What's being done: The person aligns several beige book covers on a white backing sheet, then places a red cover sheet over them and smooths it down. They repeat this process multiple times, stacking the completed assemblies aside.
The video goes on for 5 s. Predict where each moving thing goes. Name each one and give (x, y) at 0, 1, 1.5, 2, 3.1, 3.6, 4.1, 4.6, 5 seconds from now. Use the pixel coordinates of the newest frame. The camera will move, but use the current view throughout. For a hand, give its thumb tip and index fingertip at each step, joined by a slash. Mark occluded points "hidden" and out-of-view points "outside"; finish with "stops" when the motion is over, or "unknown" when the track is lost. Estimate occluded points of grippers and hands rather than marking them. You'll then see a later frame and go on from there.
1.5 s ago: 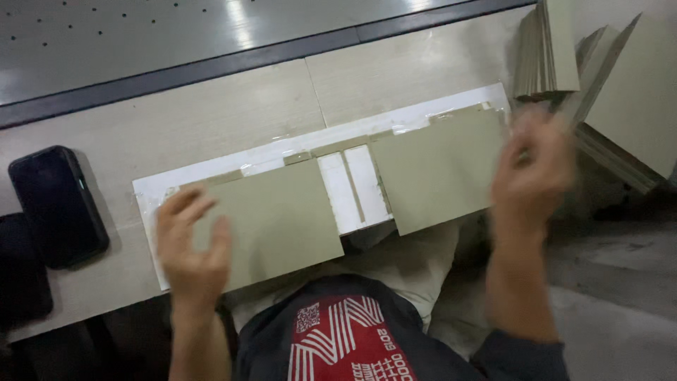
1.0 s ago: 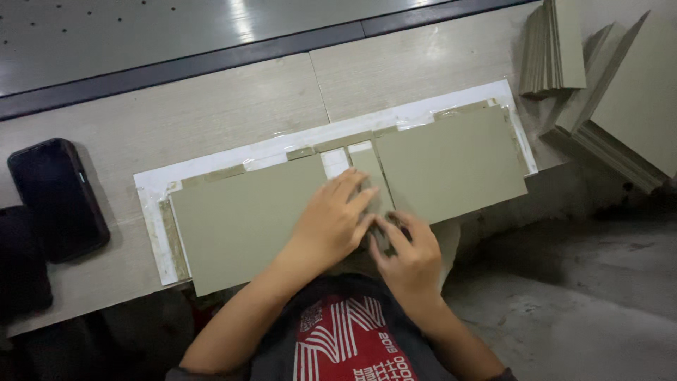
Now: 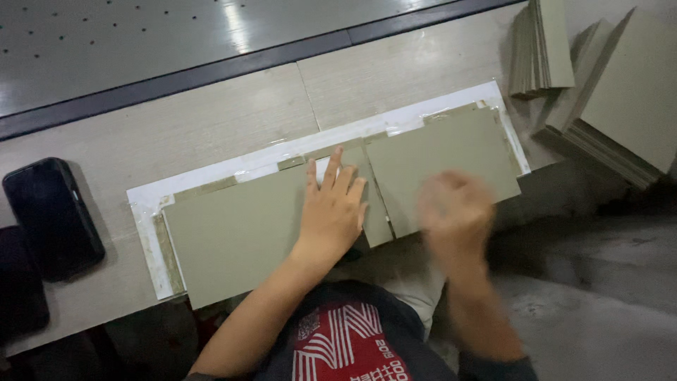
narrow beige cardboard spine strip: hidden (403, 176) (340, 206) stops
left hand: (363, 206)/(360, 182) (309, 195)/(300, 170) (341, 219)/(331, 192) (348, 215)/(329, 182) (345, 216)/(336, 175) (333, 208)/(334, 168) (313, 221)/(301, 180) (300, 235)/(280, 201) (296, 234)/(272, 198)
right hand: (432, 184)/(440, 175) (440, 215)/(454, 223) (349, 270)/(345, 267) (347, 256)/(343, 255) (365, 234)/(344, 209) (350, 238)/(337, 208) (352, 232)/(341, 204) (353, 232)/(343, 203) (351, 230)/(351, 196)

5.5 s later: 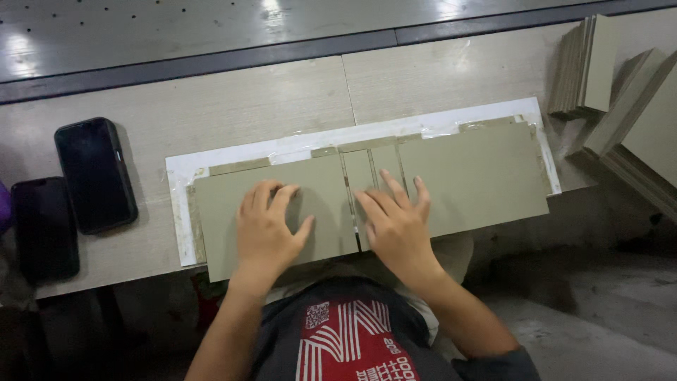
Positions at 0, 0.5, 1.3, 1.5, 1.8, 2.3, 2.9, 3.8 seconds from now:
left hand: (310, 222)/(295, 192) (301, 216)/(292, 189) (305, 223)/(279, 182) stops
right hand: (375, 216)/(355, 194) (379, 191)/(381, 169) (441, 180)/(464, 129) (524, 175)/(505, 127) (556, 172)/(528, 142) (454, 173)/(493, 120) (608, 184)/(582, 145) (575, 163)/(537, 123)

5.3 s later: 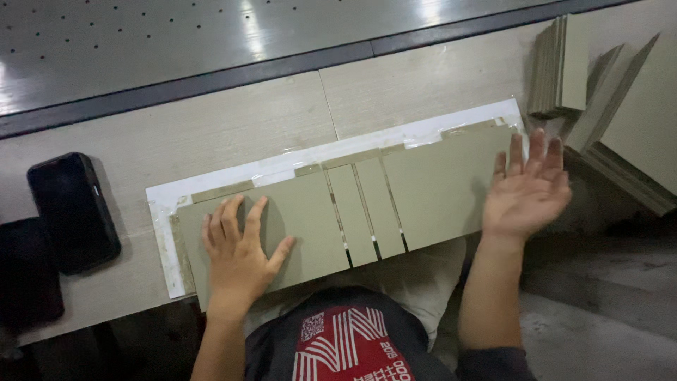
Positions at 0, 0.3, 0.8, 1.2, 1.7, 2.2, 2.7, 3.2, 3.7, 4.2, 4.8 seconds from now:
right hand: (550, 174)/(551, 145) (423, 167)/(465, 130) (500, 162)/(510, 134) (576, 187)/(561, 162) (434, 165)/(476, 127) (443, 168)/(470, 142) (445, 169)/(465, 149) (447, 169)/(466, 146) (446, 169)/(464, 146) (451, 168)/(462, 152) (451, 181)/(459, 161)

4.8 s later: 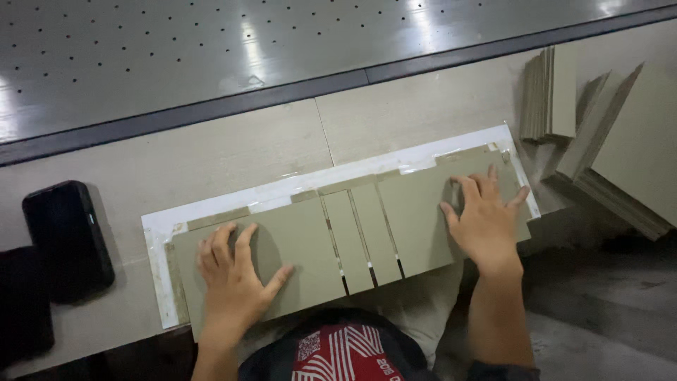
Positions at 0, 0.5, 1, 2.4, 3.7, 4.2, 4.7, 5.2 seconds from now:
red cover sheet with white back: hidden outside outside outside hidden (464, 174) (423, 158) (366, 235)
left hand: (291, 270)/(251, 228) (291, 273)/(240, 231) (293, 271)/(240, 230) (292, 271)/(242, 228) (243, 119)/(206, 99) (237, 114)/(242, 107) (73, 219)/(67, 211) (123, 274)/(121, 260)
right hand: (445, 205)/(452, 184) (418, 120)/(422, 90) outside (356, 93)/(318, 23) unknown

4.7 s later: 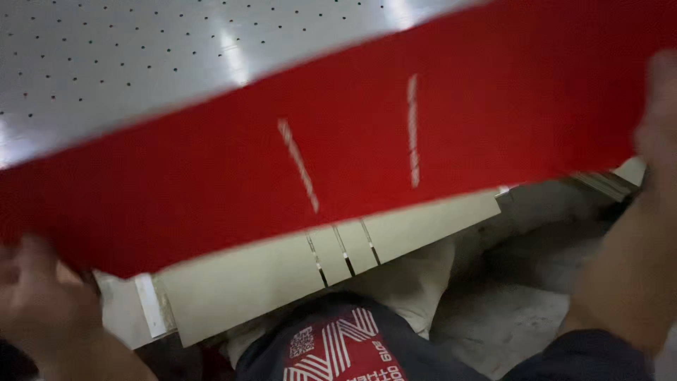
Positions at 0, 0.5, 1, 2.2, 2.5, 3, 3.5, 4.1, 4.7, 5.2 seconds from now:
red cover sheet with white back: (354, 148) (324, 230) (335, 238) (332, 231) (334, 231) (337, 231) (339, 230) (321, 233) (337, 234) (338, 242)
left hand: (40, 244)/(33, 236) (102, 292)/(98, 278) (130, 287)/(129, 263) (142, 278)/(144, 254) (145, 276)/(148, 252) (154, 274)/(161, 249) (154, 272)/(164, 249) (155, 272)/(169, 249) (166, 277)/(176, 252) (170, 282)/(179, 257)
right hand: (631, 70)/(628, 52) (495, 153)/(484, 132) (491, 162)/(475, 144) (481, 156)/(464, 140) (486, 156)/(466, 137) (489, 153)/(472, 136) (496, 149)/(482, 133) (474, 157)/(463, 136) (490, 153)/(480, 134) (491, 163)/(478, 141)

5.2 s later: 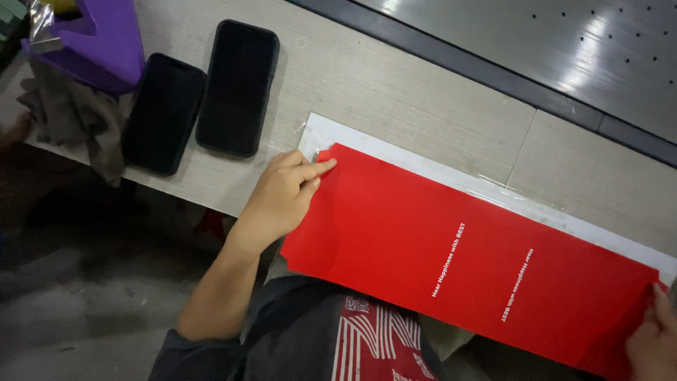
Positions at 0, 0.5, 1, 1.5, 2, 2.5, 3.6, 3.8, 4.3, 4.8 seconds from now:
left hand: (315, 176)/(334, 157) (315, 174)/(332, 156) (322, 179)/(331, 160) (330, 175)/(342, 140) (509, 165)/(541, 125) (376, 90)/(377, 48) (305, 167)/(275, 138) (411, 200)/(400, 162) (328, 178)/(301, 132) (410, 305)/(435, 242)
right hand: (652, 314)/(658, 284) (662, 310)/(662, 282) (651, 317)/(663, 305) outside (562, 170)/(614, 138) outside (636, 304)/outside (545, 233)/(616, 223) (675, 275)/outside (570, 338)/(598, 306)

